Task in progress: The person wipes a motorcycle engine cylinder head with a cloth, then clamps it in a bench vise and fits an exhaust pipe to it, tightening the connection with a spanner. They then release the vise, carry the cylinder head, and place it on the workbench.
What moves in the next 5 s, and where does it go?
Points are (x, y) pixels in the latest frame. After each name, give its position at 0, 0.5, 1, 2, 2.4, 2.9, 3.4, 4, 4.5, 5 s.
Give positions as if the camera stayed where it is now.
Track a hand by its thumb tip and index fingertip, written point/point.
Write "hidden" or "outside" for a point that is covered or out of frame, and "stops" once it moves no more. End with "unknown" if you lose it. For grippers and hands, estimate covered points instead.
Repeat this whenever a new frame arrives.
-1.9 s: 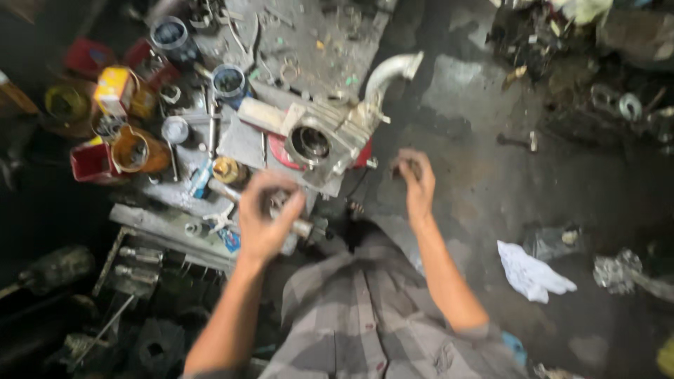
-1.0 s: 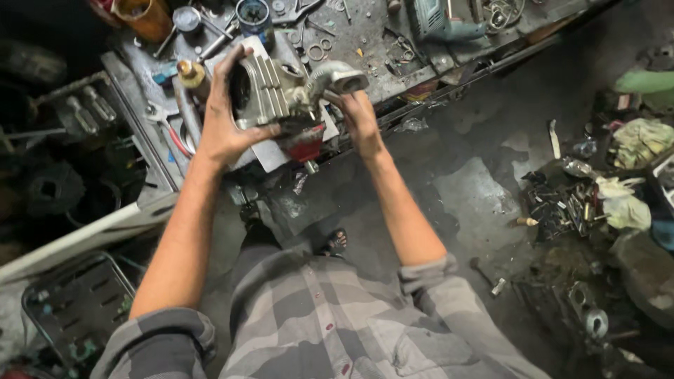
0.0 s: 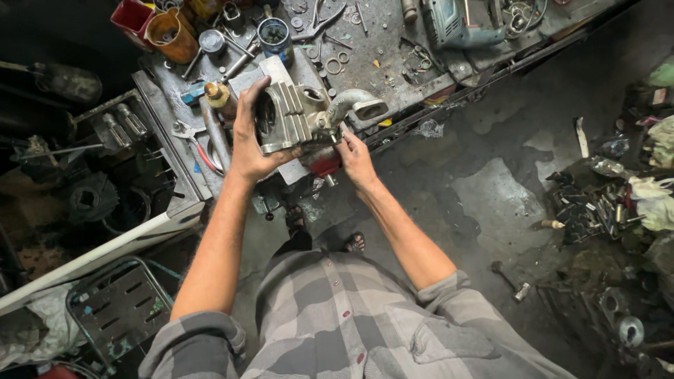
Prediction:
left hand: (301, 154)/(266, 80) (283, 155)/(268, 76) (278, 89)/(286, 90) (272, 92)/(282, 91) (271, 92)/(279, 91) (268, 94)/(275, 92) (266, 95)/(271, 92) (267, 95)/(270, 94) (262, 98)/(262, 94) (262, 103)/(258, 101)
right hand: (335, 140)/(326, 135) (374, 117)/(360, 91) (318, 135)/(323, 83) (316, 114)/(321, 92) (315, 112)/(319, 90) (314, 112)/(317, 89) (312, 112)/(314, 88) (313, 110)/(314, 88) (310, 108)/(307, 86) (310, 101)/(300, 80)

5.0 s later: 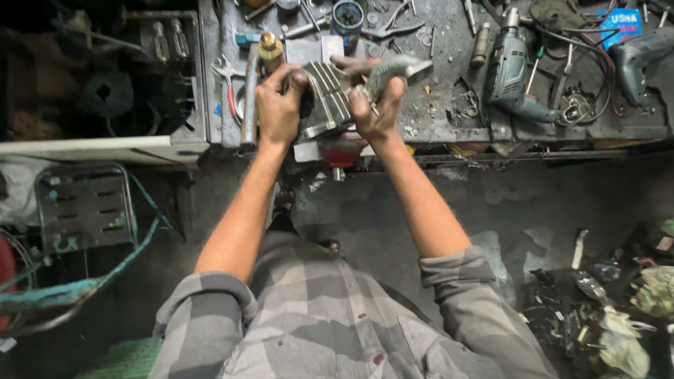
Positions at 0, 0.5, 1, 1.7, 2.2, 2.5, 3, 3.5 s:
finned metal cylinder head with curved pipe: (332, 97) (338, 99) (342, 99) (342, 116) (340, 121) (337, 125) (340, 115) (344, 93)
left hand: (307, 74)/(304, 73) (348, 145)/(305, 58) (341, 134)/(335, 64) (325, 155)/(354, 113) (316, 153)/(352, 121) (312, 149)/(351, 124) (330, 98)/(351, 77) (332, 39)/(335, 53)
right hand: (351, 92)/(351, 70) (363, 116)/(355, 50) (365, 116)/(351, 72) (368, 133)/(358, 92) (361, 142)/(364, 103) (352, 142)/(369, 108) (357, 133)/(370, 98) (365, 110)/(384, 76)

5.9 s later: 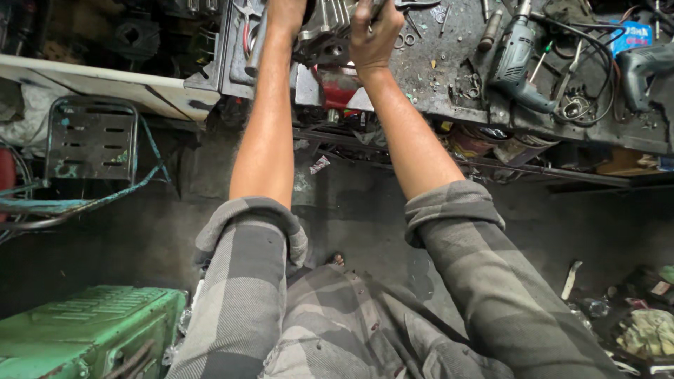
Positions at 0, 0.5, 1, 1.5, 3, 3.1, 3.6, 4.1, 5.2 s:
finned metal cylinder head with curved pipe: (331, 26) (327, 24) (327, 19) (331, 19) (334, 7) (338, 12) outside outside (248, 16)
right hand: outside/(366, 0) outside outside (392, 14)/(369, 7) (365, 65)/(377, 58) (365, 71)/(379, 63) (348, 27)/(371, 17) (349, 38)/(355, 22) (313, 194)/(317, 186)

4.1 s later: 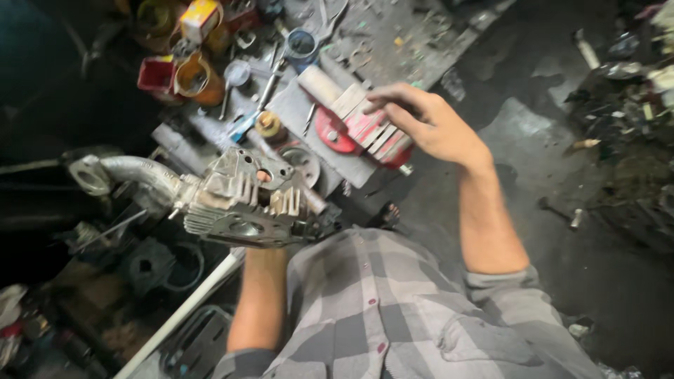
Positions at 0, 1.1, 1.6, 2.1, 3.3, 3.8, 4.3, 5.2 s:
finned metal cylinder head with curved pipe: (240, 200) (317, 193) (449, 195) (490, 144) (417, 26) (425, 25) stops
dirty olive-grey cloth: hidden hidden outside outside outside outside outside (489, 92)
left hand: (255, 166)/(264, 168) (352, 174)/(354, 176) (466, 187)/(483, 191) (500, 124)/(523, 129) (364, 77)/(348, 79) (409, 34)/outside (441, 42)/(437, 14) (578, 91)/(505, 89)
right hand: (384, 112)/(369, 94) (448, 229)/(437, 218) (513, 232)/(502, 221) (550, 234)/(537, 225) (418, 69)/(412, 10) outside outside (456, 99)/(452, 111)

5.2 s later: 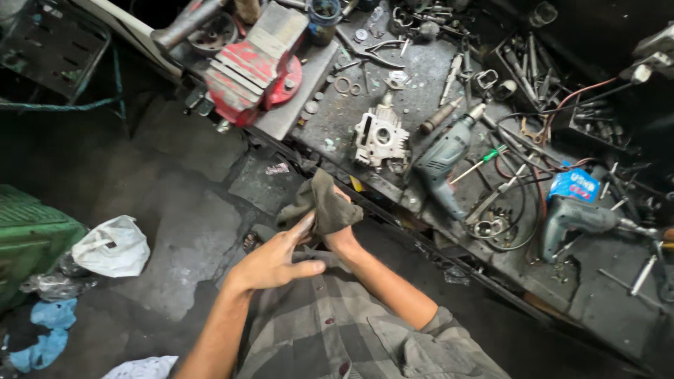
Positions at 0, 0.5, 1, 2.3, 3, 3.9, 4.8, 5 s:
dirty olive-grey cloth: (321, 205) (222, 230) (308, 211) (333, 158) (227, 135) (385, 118) stops
steel vise handle: (225, 130) (225, 130) (225, 130) (225, 130) hidden (227, 170) (226, 151) (222, 154)
left hand: (318, 271)/(323, 215) (149, 163)/(198, 125) (208, 244)/(248, 215) (177, 77)/(186, 78) outside/(107, 9) (214, 80)/(226, 86) (228, 81)/(232, 78) (225, 82)/(229, 79)
right hand: (319, 186)/(313, 192) (237, 195)/(230, 187) (322, 164)/(301, 167) (327, 119)/(316, 124) (193, 114)/(195, 117) (204, 150)/(210, 136) (190, 130)/(196, 129) (189, 130)/(193, 128)

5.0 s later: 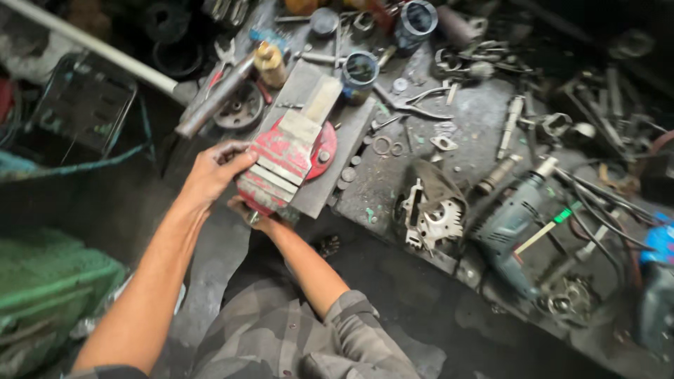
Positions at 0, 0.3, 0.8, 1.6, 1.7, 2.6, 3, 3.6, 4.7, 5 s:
steel vise handle: (253, 218) (250, 220) (263, 219) (291, 239) (291, 241) (207, 207) (216, 209) (269, 226) stops
left hand: (253, 157)/(257, 149) (245, 153)/(250, 151) (240, 146)/(243, 147) (262, 167)/(266, 149) (262, 169)/(269, 148) (260, 179)/(278, 163) (260, 177)/(277, 164) (265, 161)/(284, 157) (253, 154)/(259, 145) (286, 82)/(289, 59)
right hand: (218, 201)/(222, 196) (216, 199)/(217, 194) (262, 220)/(263, 221) (301, 256)/(314, 249) (299, 260)/(314, 249) (186, 222)/(212, 203) (200, 225)/(225, 199) (268, 252)/(280, 244) (271, 251)/(276, 247) (279, 261)/(282, 256)

